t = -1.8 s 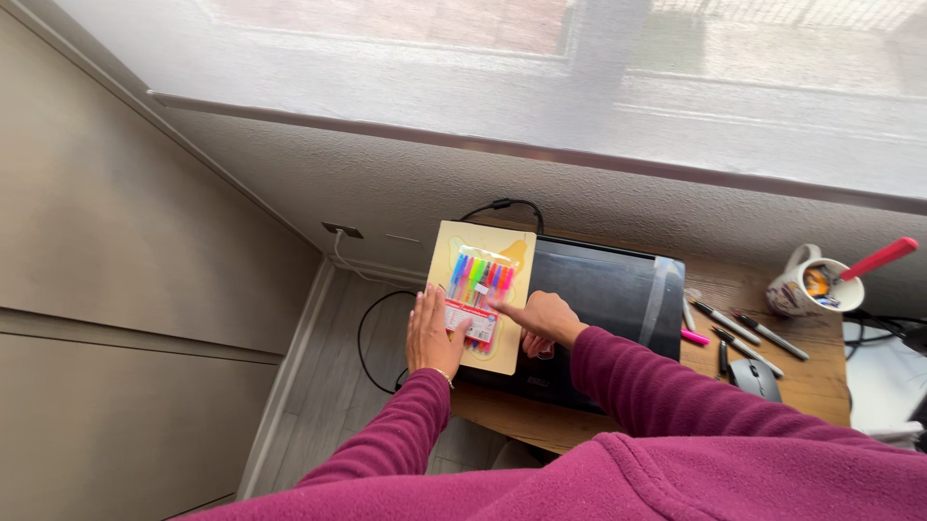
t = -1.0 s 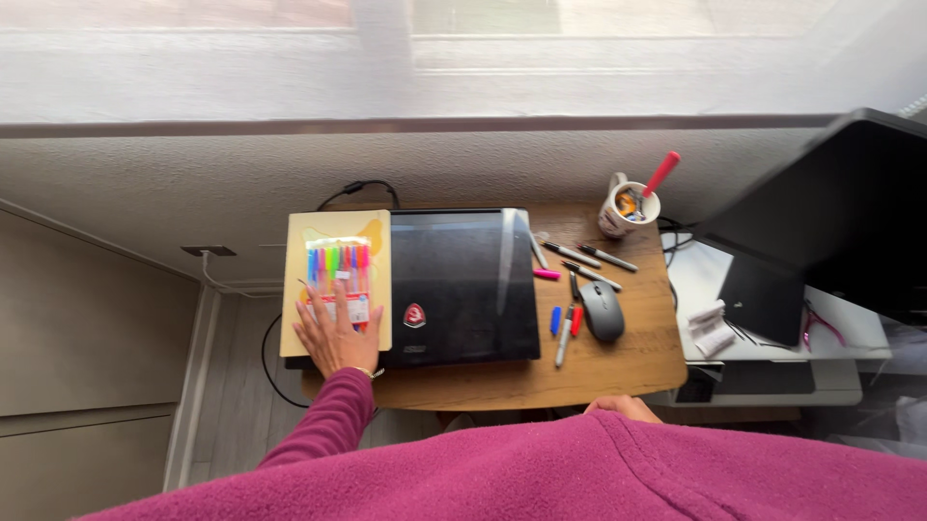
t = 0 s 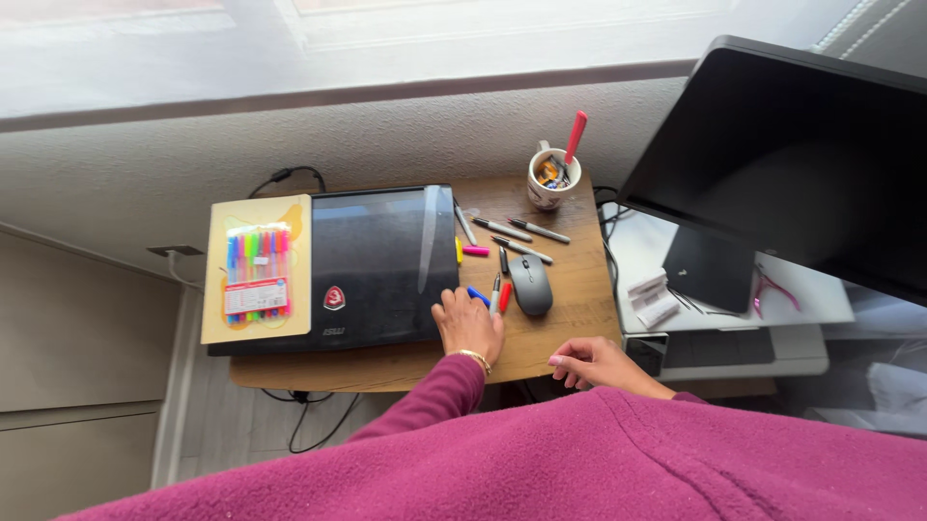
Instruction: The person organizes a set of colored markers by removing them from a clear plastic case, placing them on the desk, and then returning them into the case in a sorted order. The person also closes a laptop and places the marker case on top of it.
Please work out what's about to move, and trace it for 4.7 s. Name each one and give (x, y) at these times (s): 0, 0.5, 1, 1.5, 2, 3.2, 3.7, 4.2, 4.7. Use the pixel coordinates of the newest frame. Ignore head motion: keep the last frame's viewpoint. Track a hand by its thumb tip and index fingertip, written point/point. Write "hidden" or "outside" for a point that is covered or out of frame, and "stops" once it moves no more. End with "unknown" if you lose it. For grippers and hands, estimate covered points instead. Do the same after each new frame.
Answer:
black marker with grey barrel: (495, 295) (579, 278) (576, 290) (549, 287) (549, 281) (332, 257) (314, 269) (319, 274) (324, 281)
black marker cap: (504, 260) (504, 260) (510, 260) (516, 260) (526, 257) (334, 241) (320, 251) (328, 248) (330, 252)
blue marker with grey barrel: (465, 226) (465, 226) (465, 226) (465, 226) (465, 226) (465, 226) (465, 226) (470, 203) (484, 245)
left hand: (499, 315)/(480, 315) (498, 269)/(496, 275) (509, 245)/(499, 251) (508, 252)/(518, 252) (533, 256)/(539, 258) (337, 256)/(326, 259) (326, 268)/(301, 273) (332, 274)/(314, 269) (432, 250)/(436, 249)
right hand: (555, 358)/(552, 365) (575, 295)/(567, 300) (581, 305)/(563, 299) (557, 302)/(539, 303) (562, 291)/(547, 313) (528, 358)/(528, 362) (500, 281)/(502, 275) (471, 210)/(485, 206) (487, 241)/(487, 244)

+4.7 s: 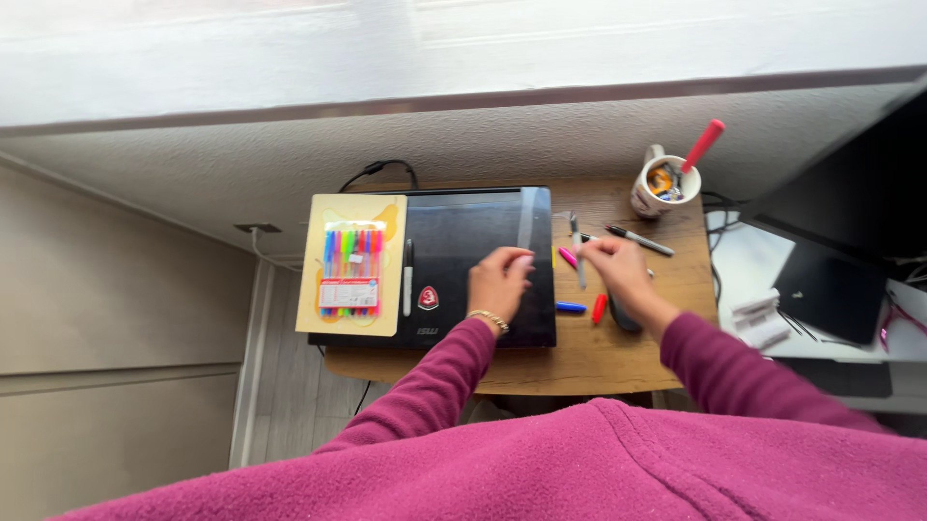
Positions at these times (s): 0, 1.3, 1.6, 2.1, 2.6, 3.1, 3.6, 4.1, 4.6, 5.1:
blue marker with grey barrel: (578, 253) (548, 292) (553, 294) (548, 302) (544, 293) (485, 292) (415, 272) (409, 276) (415, 285) (415, 285)
blue marker cap: (571, 307) (592, 274) (584, 274) (563, 286) (551, 275) (491, 268) (416, 252) (411, 256) (418, 253) (418, 253)
pink marker cap: (568, 258) (568, 258) (568, 258) (568, 258) (568, 258) (568, 258) (568, 258) (568, 258) (569, 254) (576, 299)
left hand: (526, 257)/(529, 255) (555, 298)/(560, 302) (562, 299)/(556, 299) (558, 306)/(553, 303) (526, 277)/(541, 315) (471, 288)/(490, 316) (419, 272)/(400, 274) (416, 275)/(397, 282) (448, 289)/(434, 290) (575, 292)/(583, 300)
right hand: (581, 249)/(578, 251) (592, 275)/(586, 270) (592, 270)/(578, 269) (573, 268)/(560, 280) (553, 250)/(550, 273) (522, 273)/(513, 288) (553, 337)/(550, 340) (579, 324)/(577, 325) (567, 262)/(580, 256) (584, 308)/(592, 310)

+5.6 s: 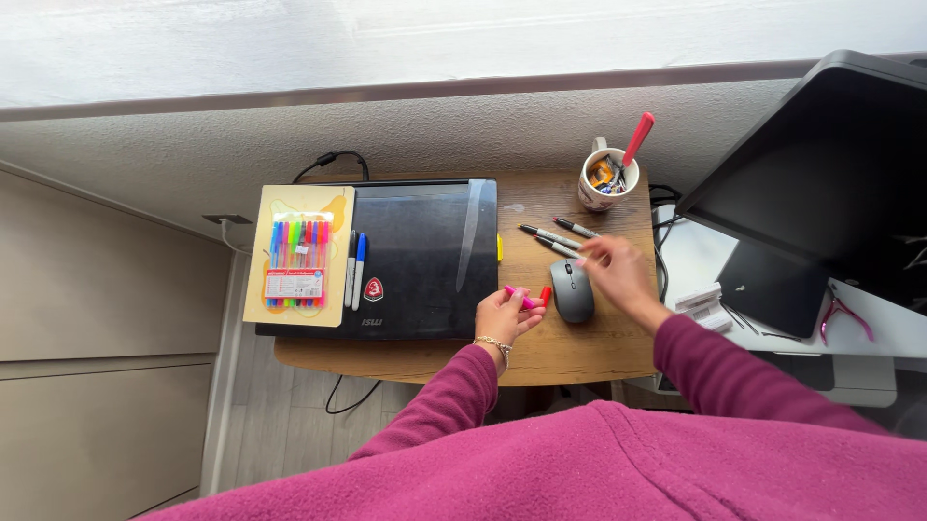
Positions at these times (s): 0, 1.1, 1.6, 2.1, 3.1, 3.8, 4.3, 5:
pink marker with grey barrel: (578, 229) (518, 277) (491, 269) (459, 271) (381, 292) (366, 284) (359, 278) (359, 278)
pink marker cap: (521, 297) (481, 257) (464, 247) (459, 251) (389, 252) (377, 248) (365, 245) (365, 245)
left hand: (521, 288)/(529, 291) (466, 245)/(478, 242) (449, 237)/(458, 231) (432, 224)/(457, 239) (372, 315)/(357, 276) (382, 318)/(368, 273) (403, 307)/(374, 267) (487, 297)/(485, 267)
right hand: (578, 262)/(584, 251) (544, 290)/(540, 286) (520, 287)/(519, 279) (475, 283)/(475, 307) (383, 282)/(401, 278) (391, 287)/(394, 280) (442, 323)/(441, 315) (579, 259)/(583, 248)

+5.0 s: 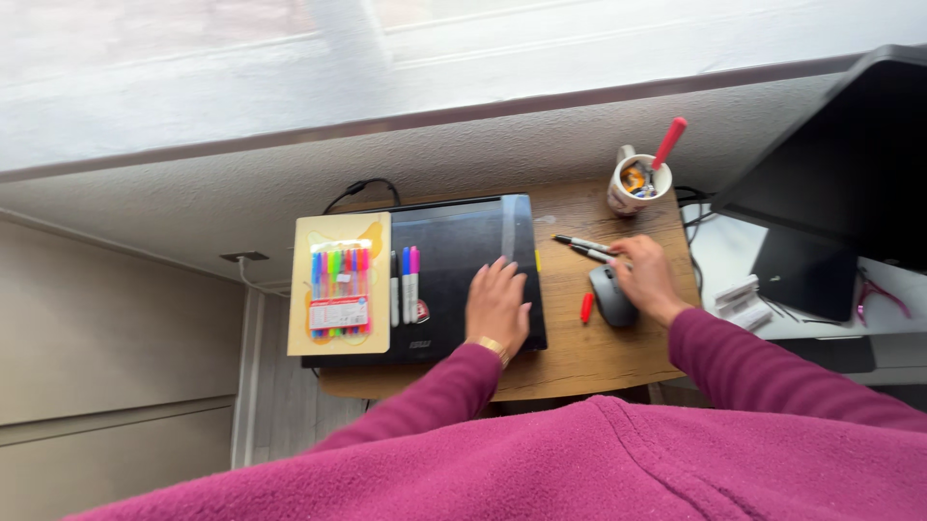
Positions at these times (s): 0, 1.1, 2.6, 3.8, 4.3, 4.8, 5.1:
yellow marker with grey barrel: (584, 243) (588, 232) (512, 268) (411, 266) (393, 275) (407, 288) (407, 288)
yellow marker cap: (537, 260) hidden (493, 245) (412, 249) (395, 260) (407, 251) (407, 251)
red marker with grey barrel: (594, 255) (594, 255) (594, 255) (594, 255) (594, 255) (555, 252) (557, 231)
left hand: (525, 305)/(520, 276) (549, 257)/(540, 257) (456, 199)/(490, 223) (429, 270)/(415, 276) (411, 279)/(391, 284) (454, 269)/(442, 269) (560, 303)/(552, 305)
right hand: (610, 261)/(613, 250) (584, 241)/(593, 238) (532, 286)/(534, 312) (540, 334)/(541, 339) (566, 345)/(567, 345) (559, 264)/(568, 250) (557, 245)/(566, 238)

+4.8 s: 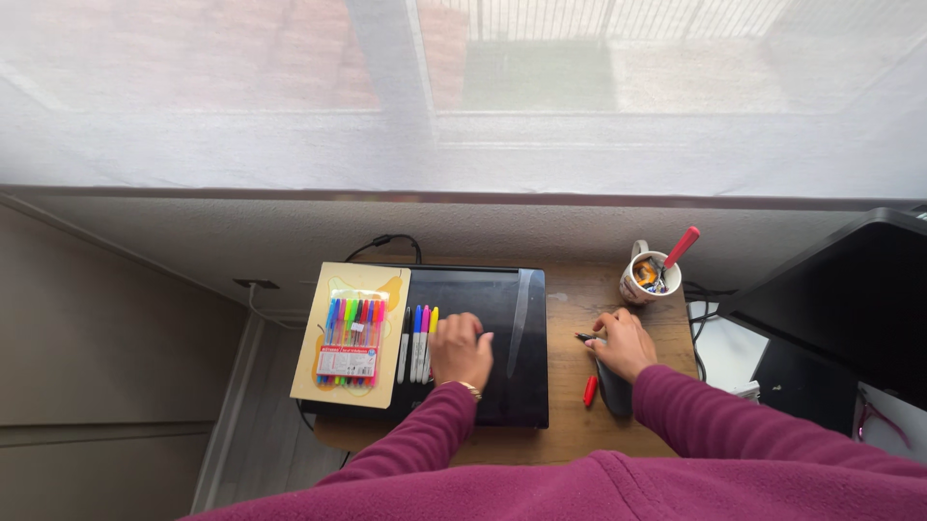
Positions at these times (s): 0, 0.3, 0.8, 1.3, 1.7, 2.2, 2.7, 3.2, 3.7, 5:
red marker with grey barrel: (592, 339) (598, 321) (656, 383) (610, 354) (593, 357) (579, 357) (584, 348) (531, 365) (500, 343) (466, 334)
red marker cap: (589, 389) (589, 389) (589, 363) (561, 347) (551, 351) (554, 343) (568, 317) (498, 328) (478, 323) (468, 303)
grey computer mouse: (614, 389) (614, 389) (614, 389) (614, 389) (614, 389) (614, 389) (614, 389) (614, 389) (614, 389) (630, 365)
left hand: (489, 334)/(477, 332) (587, 385)/(579, 385) (579, 370)/(574, 360) (557, 353)/(557, 350) (546, 356)/(547, 350) (531, 327)/(564, 337) (559, 309)/(585, 343) (502, 324)/(526, 337) (438, 352)/(444, 308) (464, 358)/(458, 323)
right hand: (589, 342)/(599, 330) (591, 325)/(601, 319) (648, 387)/(647, 381) (610, 362)/(606, 346) (599, 363)/(591, 356) (582, 357)/(580, 369) (591, 354)/(583, 386) (550, 387)/(549, 401) (507, 354)/(511, 353) (612, 380)/(656, 356)

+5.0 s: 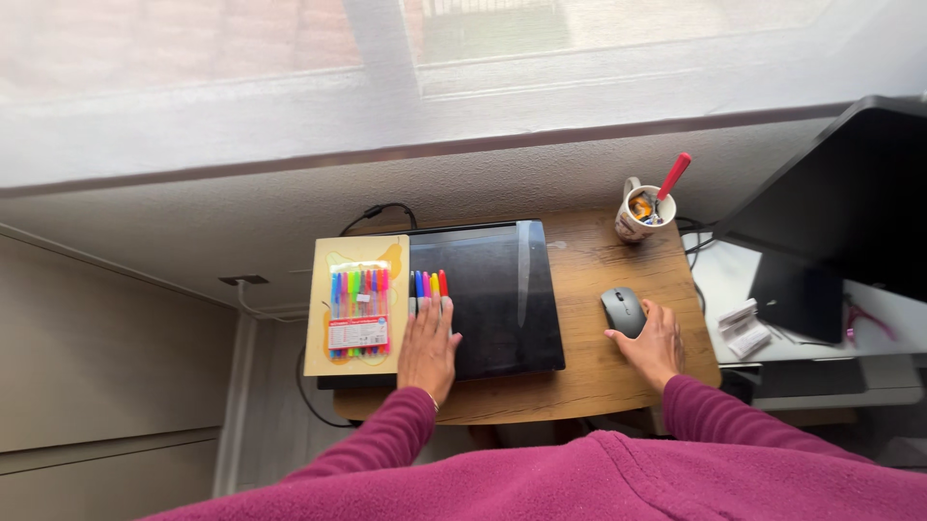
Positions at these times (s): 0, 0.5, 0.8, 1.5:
grey computer mouse: (624, 311) (602, 310) (593, 318) (590, 327)
left hand: (457, 332)/(446, 298) (482, 406)/(469, 370) (484, 405)/(469, 370) (477, 407)/(460, 375)
right hand: (608, 331)/(647, 300) (586, 329)/(621, 307) (577, 336)/(612, 313) (626, 229)/(645, 175)

